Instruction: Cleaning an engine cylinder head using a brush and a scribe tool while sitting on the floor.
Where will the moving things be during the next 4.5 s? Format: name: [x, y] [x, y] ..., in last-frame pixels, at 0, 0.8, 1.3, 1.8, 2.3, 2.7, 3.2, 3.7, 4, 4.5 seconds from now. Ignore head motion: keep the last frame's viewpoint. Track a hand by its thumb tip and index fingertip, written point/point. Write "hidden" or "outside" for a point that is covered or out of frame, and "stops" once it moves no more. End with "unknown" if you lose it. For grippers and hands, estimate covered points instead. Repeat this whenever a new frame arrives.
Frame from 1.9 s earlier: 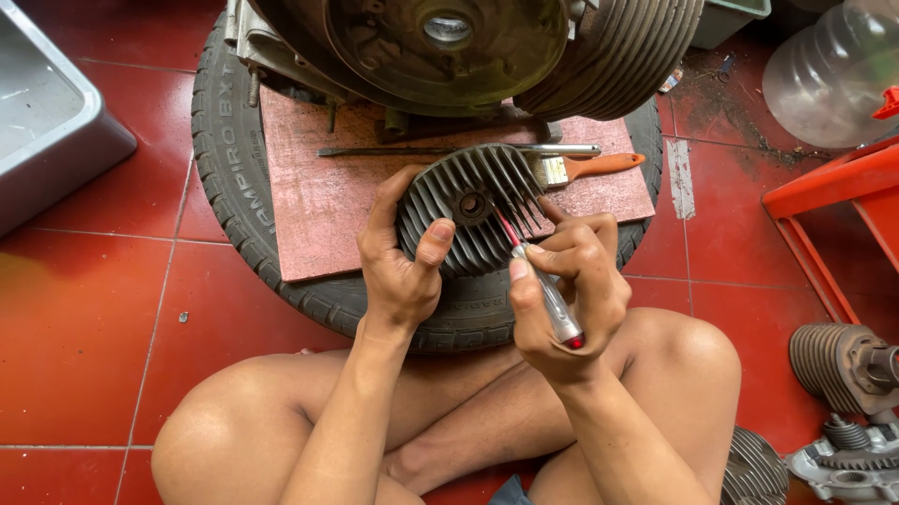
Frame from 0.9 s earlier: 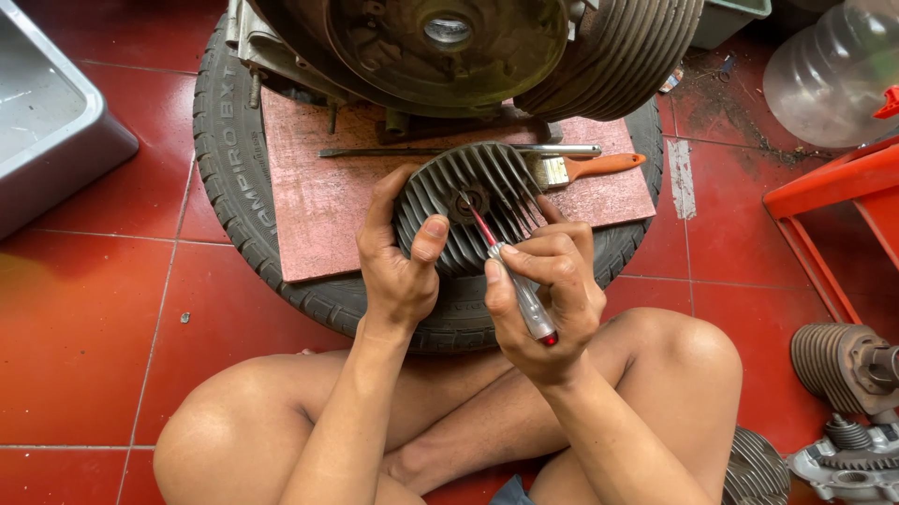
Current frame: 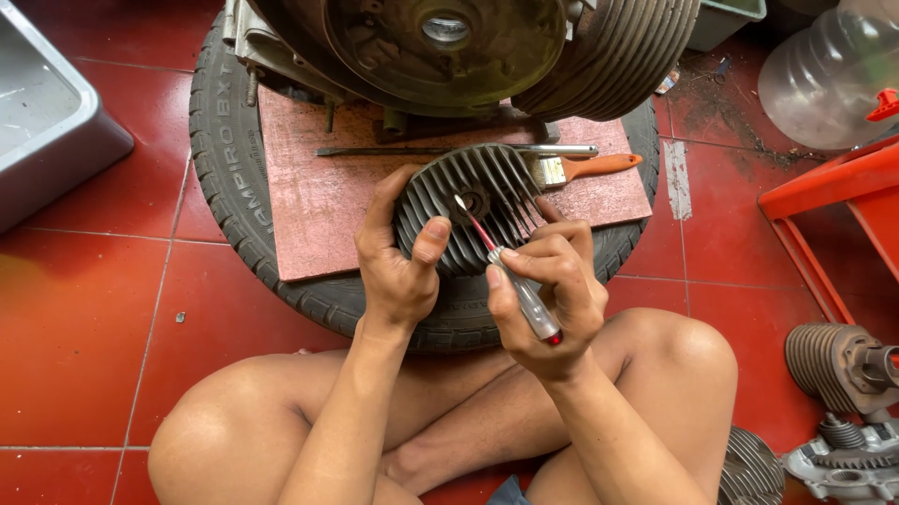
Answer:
red-shaft screwdriver with clear handle: [510, 272] [516, 282] [501, 271] [487, 284] [489, 275] [480, 266] [502, 278] [502, 271] [499, 268] [511, 273]
left hand: [439, 219]/[423, 169] [434, 217]/[420, 170] [431, 216]/[419, 167] [395, 216]/[419, 178] [422, 226]/[431, 181] [419, 223]/[432, 182] [405, 213]/[425, 172] [421, 223]/[434, 185] [418, 220]/[432, 181] [415, 218]/[429, 177]
right hand: [493, 266]/[501, 259] [495, 276]/[506, 269] [486, 269]/[494, 262] [469, 278]/[473, 271] [464, 269]/[471, 257] [459, 269]/[469, 257] [483, 277]/[492, 270] [483, 266]/[490, 261] [476, 264]/[481, 254] [490, 269]/[495, 265]

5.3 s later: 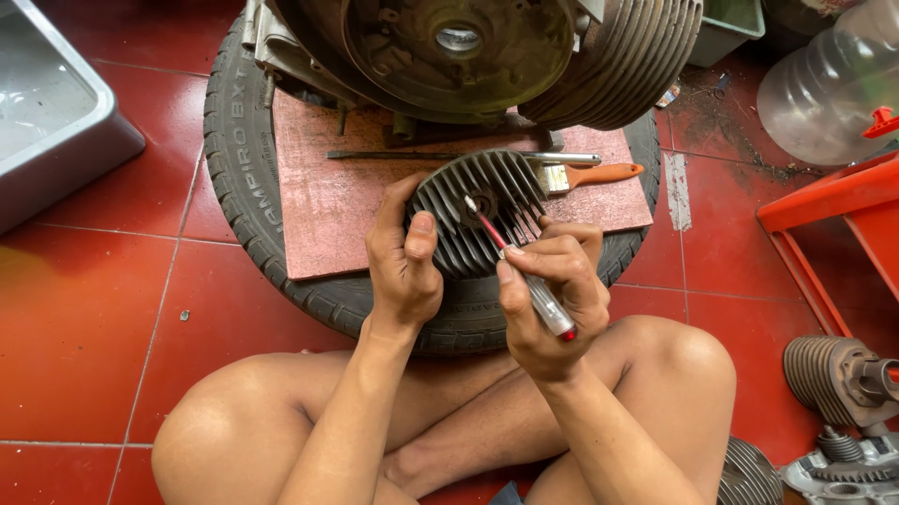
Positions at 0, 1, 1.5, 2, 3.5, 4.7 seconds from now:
red-shaft screwdriver with clear handle: [521, 271] [524, 277] [513, 272] [516, 258] [523, 244] [519, 275]
left hand: [421, 217]/[437, 180] [415, 217]/[434, 181] [420, 221]/[441, 183] [423, 218]/[440, 182] [469, 228]/[441, 178] [445, 214]/[424, 172]
right hand: [501, 259]/[505, 256] [505, 271]/[510, 262] [489, 258]/[496, 253] [496, 249]/[500, 241] [497, 241]/[506, 234] [502, 266]/[515, 261]

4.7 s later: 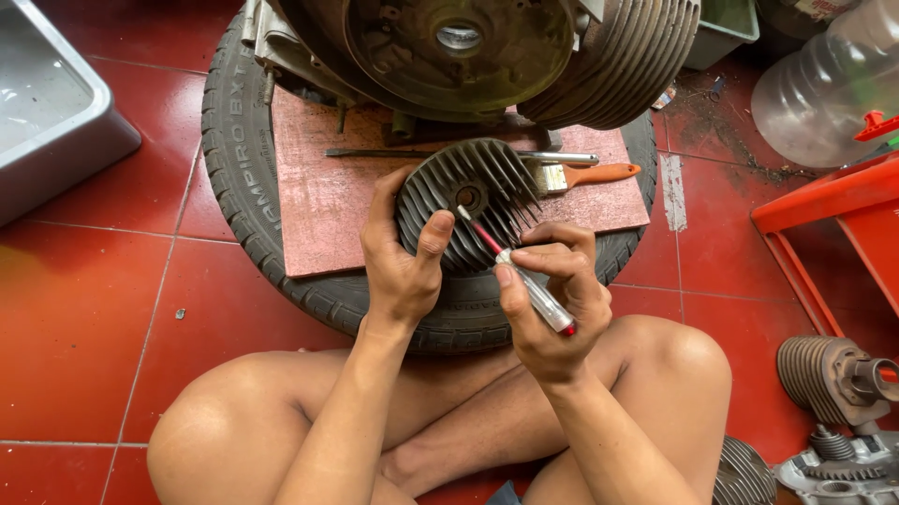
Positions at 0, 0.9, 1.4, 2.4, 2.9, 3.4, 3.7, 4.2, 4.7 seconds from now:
red-shaft screwdriver with clear handle: [518, 272] [531, 278] [515, 254] [514, 253] [527, 265] [527, 260] [526, 270] [515, 256] [524, 275]
left hand: [444, 211]/[424, 170] [445, 215]/[426, 173] [456, 220]/[432, 175] [472, 229]/[441, 177] [467, 224]/[439, 175] [469, 228]/[441, 178] [461, 221]/[435, 173] [465, 224]/[436, 174] [467, 226]/[440, 174]
right hand: [501, 263]/[514, 258] [510, 264]/[517, 263] [490, 251]/[502, 240] [491, 249]/[503, 241] [510, 254]/[509, 250] [505, 251]/[509, 247] [510, 259]/[515, 252] [498, 246]/[504, 240] [505, 258]/[509, 258]

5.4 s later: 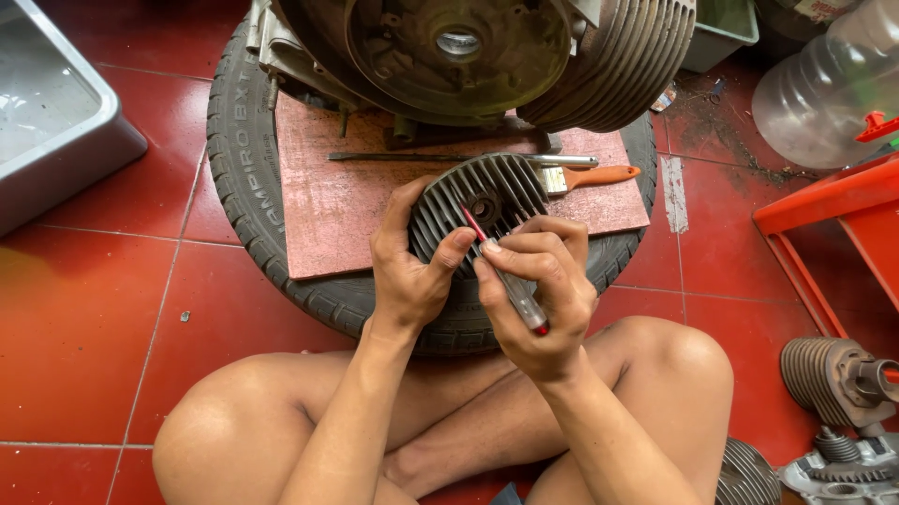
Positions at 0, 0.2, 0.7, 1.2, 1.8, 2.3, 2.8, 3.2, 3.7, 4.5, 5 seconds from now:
dark finned cylinder head: [478, 216] [467, 208] [432, 186] [410, 171] [441, 193] [355, 173] [363, 175] [487, 202] [488, 212] [492, 219] [493, 220]
red-shaft screwdriver with clear handle: [503, 269] [557, 283] [605, 238] [887, 353] [720, 273] [754, 256] [752, 231] [640, 259] [559, 247] [648, 236] [627, 251]
left hand: [471, 230]/[441, 178] [445, 217]/[427, 178] [419, 186]/[377, 164] [378, 167]/[357, 154] [471, 267]/[483, 208] [298, 185]/[284, 156] [275, 176]/[314, 126] [461, 205]/[439, 177] [470, 213]/[445, 180] [473, 187]/[460, 177] [473, 189]/[459, 178]
right hand: [480, 259]/[485, 252] [546, 268]/[545, 270] [597, 230]/[603, 217] [827, 343]/[875, 313] [698, 261]/[717, 248] [744, 246]/[756, 234] [771, 214]/[774, 217] [615, 241]/[646, 241] [534, 241]/[547, 232] [627, 224]/[638, 227] [600, 232]/[615, 243]

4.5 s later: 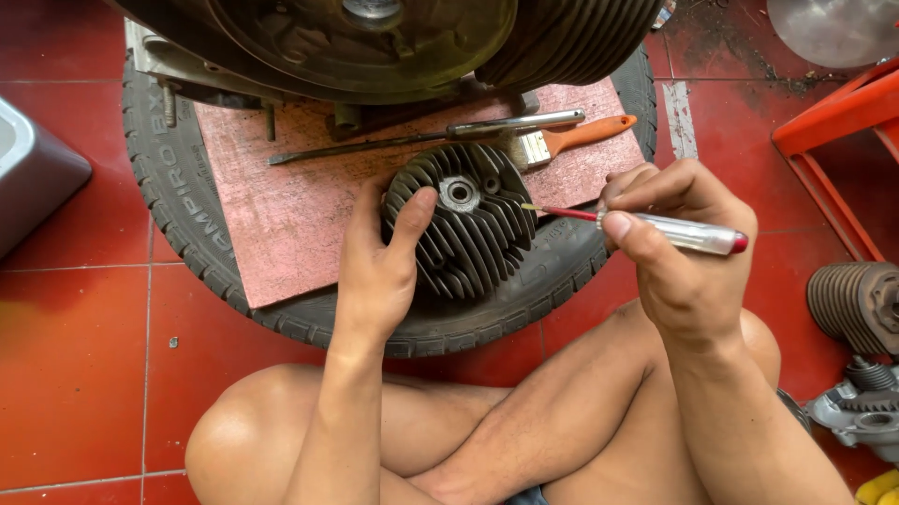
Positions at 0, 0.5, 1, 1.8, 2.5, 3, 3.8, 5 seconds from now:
dark finned cylinder head: [458, 219] [460, 220] [427, 205] [493, 253] [464, 229] [451, 235] [423, 235] [416, 226]
red-shaft screwdriver with clear handle: [639, 226] [616, 247] [660, 220] [592, 172] [589, 311] [627, 234] [560, 312] [474, 311]
left hand: [426, 191]/[417, 171] [427, 192]/[416, 172] [334, 210]/[379, 180] [476, 249]/[474, 236] [462, 246]/[425, 195] [390, 219]/[387, 213] [388, 231]/[365, 207] [366, 200]/[365, 197]
right hand: [612, 215]/[627, 215] [582, 227]/[602, 237] [656, 216]/[625, 191] [547, 209]/[545, 184] [595, 380]/[554, 277] [613, 255]/[593, 210] [522, 296]/[540, 285] [445, 300]/[453, 293]

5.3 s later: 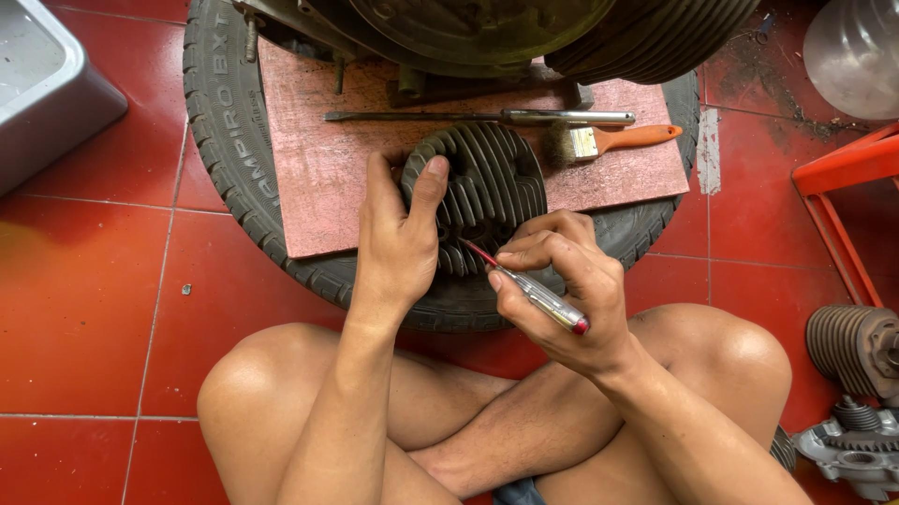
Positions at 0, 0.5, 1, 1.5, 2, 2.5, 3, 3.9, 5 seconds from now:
red-shaft screwdriver with clear handle: [523, 283] [523, 286] [510, 290] [524, 283] [518, 288] [537, 285] [526, 283] [524, 282] [545, 281]

